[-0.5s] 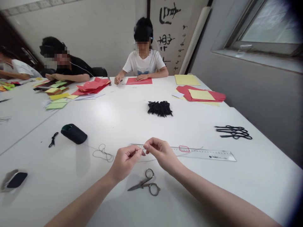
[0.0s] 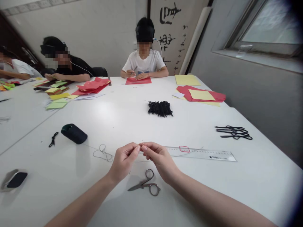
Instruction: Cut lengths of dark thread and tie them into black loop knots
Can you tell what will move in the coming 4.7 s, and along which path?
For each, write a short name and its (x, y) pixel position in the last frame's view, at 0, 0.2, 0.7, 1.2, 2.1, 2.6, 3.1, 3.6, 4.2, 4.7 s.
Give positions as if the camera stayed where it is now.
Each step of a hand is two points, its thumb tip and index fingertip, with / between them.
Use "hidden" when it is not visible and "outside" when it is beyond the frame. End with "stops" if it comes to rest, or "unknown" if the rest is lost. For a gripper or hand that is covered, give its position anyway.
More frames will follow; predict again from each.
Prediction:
length of dark thread: (141, 146) (142, 146) (141, 147) (142, 147) (141, 146) (160, 135) (205, 138) (204, 142) (202, 148) (204, 149)
left hand: (140, 147)/(145, 155) (141, 148)/(145, 155) (141, 149)/(146, 156) (142, 147)/(142, 152) (142, 146)/(142, 151) (130, 146)/(128, 152) (132, 149)/(129, 154) (125, 147)/(125, 147) (216, 149)/(212, 145) (218, 148)/(215, 145)
right hand: (142, 146)/(140, 148) (143, 144)/(143, 150) (142, 146)/(140, 149) (143, 145)/(142, 149) (142, 146)/(143, 148) (201, 115)/(204, 119) unknown

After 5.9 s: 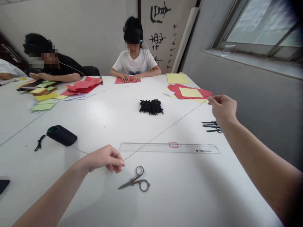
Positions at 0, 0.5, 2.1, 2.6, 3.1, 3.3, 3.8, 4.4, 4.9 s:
length of dark thread: (166, 130) (158, 133) (174, 130) (180, 141) (185, 154) (190, 151) (172, 130) (175, 129) (175, 134)
left hand: (124, 164)/(121, 169) (167, 124)/(166, 119) (143, 159)/(141, 162) (116, 158)/(114, 165) (147, 136)/(148, 131) (198, 143)/(195, 137) (162, 149)/(161, 154) (152, 148)/(151, 153) (153, 149)/(151, 154)
right hand: (207, 99)/(209, 101) (166, 116)/(166, 118) (207, 106)/(207, 106) unknown

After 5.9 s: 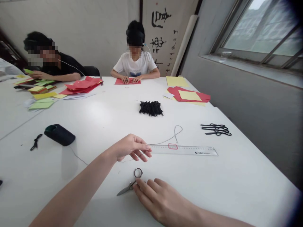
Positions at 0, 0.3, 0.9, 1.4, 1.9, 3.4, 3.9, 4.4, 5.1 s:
small metal scissors: (133, 185) (134, 189) (154, 171) (154, 172) (153, 173) (155, 199) stops
black thread spool: (60, 135) (60, 135) (60, 135) (60, 135) (60, 135) (60, 135) (60, 135) (67, 131) (76, 138)
length of dark thread: (172, 137) (173, 137) (171, 136) (171, 136) (170, 137) (172, 136) (178, 153) (188, 184) (171, 178)
right hand: (145, 196)/(135, 185) (144, 190)/(136, 181) (151, 184)/(161, 187) (153, 184)/(155, 188) (152, 184)/(155, 190) (160, 155)/(157, 158) unknown

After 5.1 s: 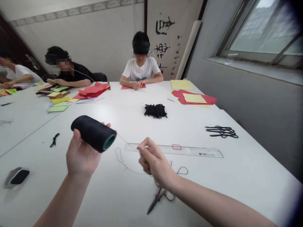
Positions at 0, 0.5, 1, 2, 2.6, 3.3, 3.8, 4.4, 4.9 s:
black thread spool: (94, 134) (84, 127) (62, 136) stops
length of dark thread: (173, 170) hidden hidden (190, 174) (193, 168) (198, 165) (177, 158) (169, 143) (171, 142)
left hand: (80, 128)/(93, 122) (76, 124)/(77, 126) (74, 130)/(56, 132) (162, 142)/(152, 156) (106, 137)/(108, 135) (172, 139)/(168, 146) (167, 133)/(166, 140) (168, 140)/(164, 147) (168, 141)/(168, 147)

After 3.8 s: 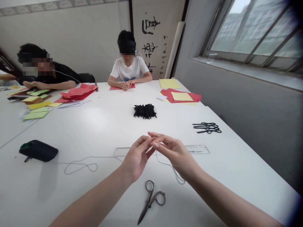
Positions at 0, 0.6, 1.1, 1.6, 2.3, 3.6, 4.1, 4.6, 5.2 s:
length of dark thread: (163, 163) (156, 147) (157, 146) (155, 142) (153, 147) (155, 143) (157, 136) (169, 147) (157, 145)
left hand: (152, 137)/(152, 145) (154, 144)/(151, 152) (154, 145)/(155, 150) (152, 142)/(152, 149) (153, 146)/(153, 151) (152, 145)/(149, 150) (133, 147)/(131, 152) (124, 137)/(128, 130) (158, 156)/(158, 160)
right hand: (154, 142)/(152, 146) (157, 137)/(155, 142) (159, 136)/(158, 142) (165, 132)/(159, 130) (154, 145)/(151, 142) (162, 133)/(163, 141) (188, 116)/(191, 120) (189, 123)/(187, 128) (165, 123)/(165, 129)

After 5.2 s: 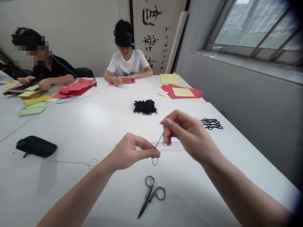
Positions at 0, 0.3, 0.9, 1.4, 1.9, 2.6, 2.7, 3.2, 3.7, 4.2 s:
small metal scissors: (151, 195) (151, 195) (151, 195) (151, 195) (151, 195) (150, 194) (152, 190) (137, 170) (139, 170) (149, 184)
length of dark thread: (159, 141) (169, 121) (159, 131) stops
left hand: (159, 153)/(159, 156) (148, 145)/(147, 149) (138, 149)/(137, 153) (139, 149)/(135, 152) (138, 149)/(135, 151) (139, 146)/(135, 148) (140, 145)/(135, 148) (139, 145)/(136, 147) (139, 147)/(135, 148) (140, 146)/(137, 151)
right hand: (168, 117)/(168, 125) (203, 89)/(203, 95) (181, 112)/(179, 114) (147, 158)/(141, 157) (133, 182)/(138, 183) (162, 194)/(150, 190) (160, 191)/(151, 191) (131, 182)/(143, 180) (134, 178)/(142, 182) (155, 189)/(148, 187)

